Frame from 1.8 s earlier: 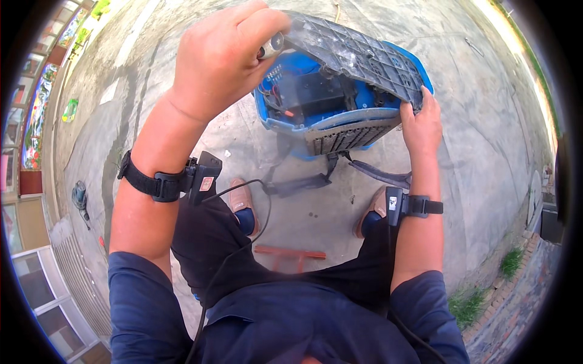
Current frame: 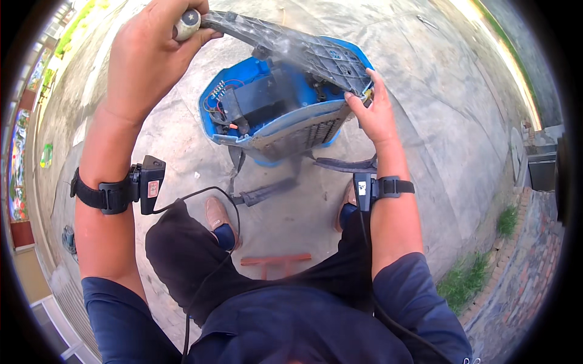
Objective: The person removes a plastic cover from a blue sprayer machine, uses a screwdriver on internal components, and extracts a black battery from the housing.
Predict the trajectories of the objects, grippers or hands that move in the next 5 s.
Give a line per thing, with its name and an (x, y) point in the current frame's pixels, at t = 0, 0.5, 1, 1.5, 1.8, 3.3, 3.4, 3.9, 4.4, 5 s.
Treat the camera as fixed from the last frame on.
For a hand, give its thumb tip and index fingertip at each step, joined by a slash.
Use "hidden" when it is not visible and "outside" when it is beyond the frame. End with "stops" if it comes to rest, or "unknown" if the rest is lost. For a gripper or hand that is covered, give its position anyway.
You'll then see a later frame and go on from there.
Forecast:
dark grey ribbed plastic cover: (296, 47) (302, 19) (199, 94) (152, 150) stops
blue sprayer machine: (284, 100) (283, 99) (297, 98) (290, 96) (284, 99) (276, 109) (276, 110) (273, 105) stops
stars-and-stripes screwdriver: (187, 25) (180, 55) (176, 76) (174, 93) (197, 113) (201, 117) (201, 117) (202, 115) (209, 113) (213, 111)
left hand: (203, 31)/(198, 11) outside outside (184, 95)/(175, 83) (212, 117)/(205, 105) (214, 124)/(207, 116) (214, 123)/(207, 116) (218, 118)/(209, 110) (221, 116)/(213, 112) (223, 115)/(216, 109)
right hand: (346, 97)/(368, 70) (345, 89)/(371, 68) (366, 90)/(382, 74) (367, 92)/(378, 69) (371, 94)/(377, 67) (340, 84)/(337, 72) (336, 87)/(333, 76) (304, 104)/(295, 85) (280, 143)/(250, 111) (282, 137)/(252, 111)

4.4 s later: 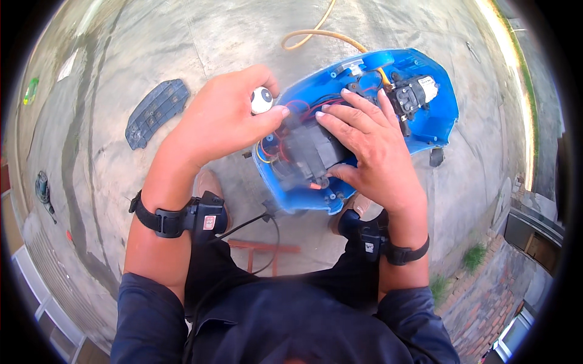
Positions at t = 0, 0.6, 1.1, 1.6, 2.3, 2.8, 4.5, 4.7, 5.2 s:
stars-and-stripes screwdriver: (261, 100) (265, 98) (263, 96) (261, 95) (257, 89) (255, 91) (245, 89) (241, 84) (177, 41)
wire with orange connector: (315, 186) (315, 186) (315, 186) (317, 183) (323, 152) (309, 170) (329, 171) stops
left hand: (277, 111)/(266, 101) (280, 111)/(269, 97) (283, 108)/(269, 95) (285, 109)/(265, 97) (279, 102)/(259, 90) (275, 103)/(258, 90) (263, 103)/(252, 88) (260, 97)/(252, 78) (132, 16)/outside
right hand: (338, 165)/(320, 121) (343, 160)/(323, 121) (338, 170)/(323, 123) (327, 181)/(309, 145) (326, 156)/(320, 147) (312, 173)/(306, 159) (380, 137)/(389, 113) (378, 137)/(387, 115) (376, 135)/(383, 114)

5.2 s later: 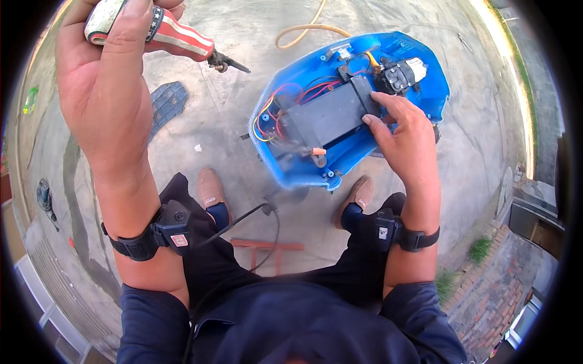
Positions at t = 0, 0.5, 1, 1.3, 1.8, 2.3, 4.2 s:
stars-and-stripes screwdriver: (169, 35) (248, 56) (249, 58) (255, 59) (266, 63) (305, 53) (290, 42)
left hand: (128, 13)/outside (261, 42)/outside (247, 36)/outside (267, 45)/(249, 2) (280, 58)/(276, 8) (308, 80)/(331, 29) (294, 53)/outside

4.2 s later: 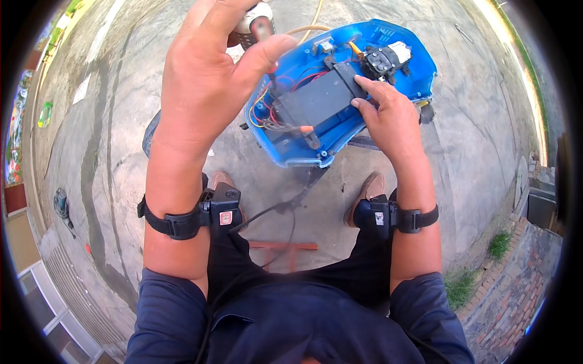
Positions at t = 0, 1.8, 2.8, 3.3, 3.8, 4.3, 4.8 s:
left hand: (266, 43)/outside (258, 36)/outside (264, 46)/(264, 1) (262, 48)/outside (258, 43)/outside (262, 50)/(253, 1) (267, 53)/outside

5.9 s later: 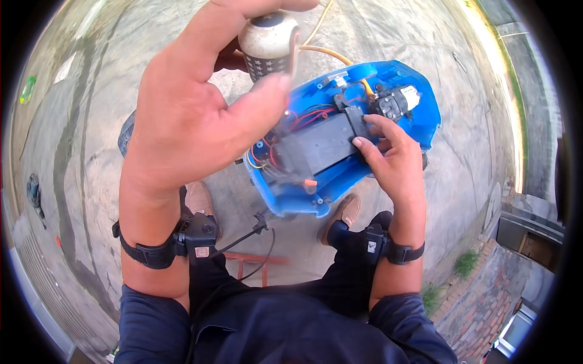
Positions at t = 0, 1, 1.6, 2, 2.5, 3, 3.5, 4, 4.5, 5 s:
stars-and-stripes screwdriver: (271, 56) (290, 70) (279, 64) (277, 65) (268, 62) (255, 58) (270, 61) (229, 52) (180, 43) (155, 49)
left hand: (254, 82)/(296, 8) (278, 98)/(323, 17) (289, 94)/(302, 8) (301, 101)/(301, 8) (277, 95)/(291, 9) (248, 71)/outside (295, 96)/(283, 12) (263, 38)/outside (206, 35)/outside (175, 33)/outside
right hand: (357, 143)/(368, 118) (358, 143)/(367, 121) (358, 142)/(367, 120) (358, 142)/(367, 120) (357, 143)/(367, 120) (357, 143)/(367, 119) (357, 142)/(367, 119) (360, 136)/(371, 117) (309, 130)/(314, 124) (292, 123)/(306, 119)

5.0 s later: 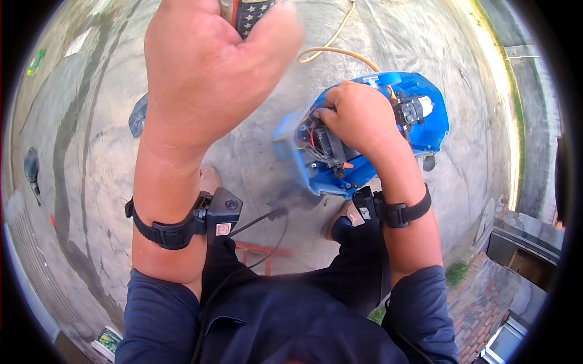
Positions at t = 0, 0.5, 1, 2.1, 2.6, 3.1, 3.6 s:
stars-and-stripes screwdriver: (248, 15) (233, 17) (287, 47) (224, 36) (404, 127) (438, 123) (456, 113)
small metal screw: hidden (330, 109) (314, 63) (400, 126) hidden hidden hidden
left hand: (269, 7)/outside (254, 14)/outside (306, 72)/(306, 47) outside (408, 142)/(427, 105) (425, 143)/(429, 87) (326, 92)/(319, 75)
right hand: (323, 115)/(336, 114) (339, 112)/(341, 105) (321, 65)/(315, 69) (403, 135)/(406, 128) (393, 145)/(395, 135) (410, 139)/(433, 116) (450, 118)/(465, 105)

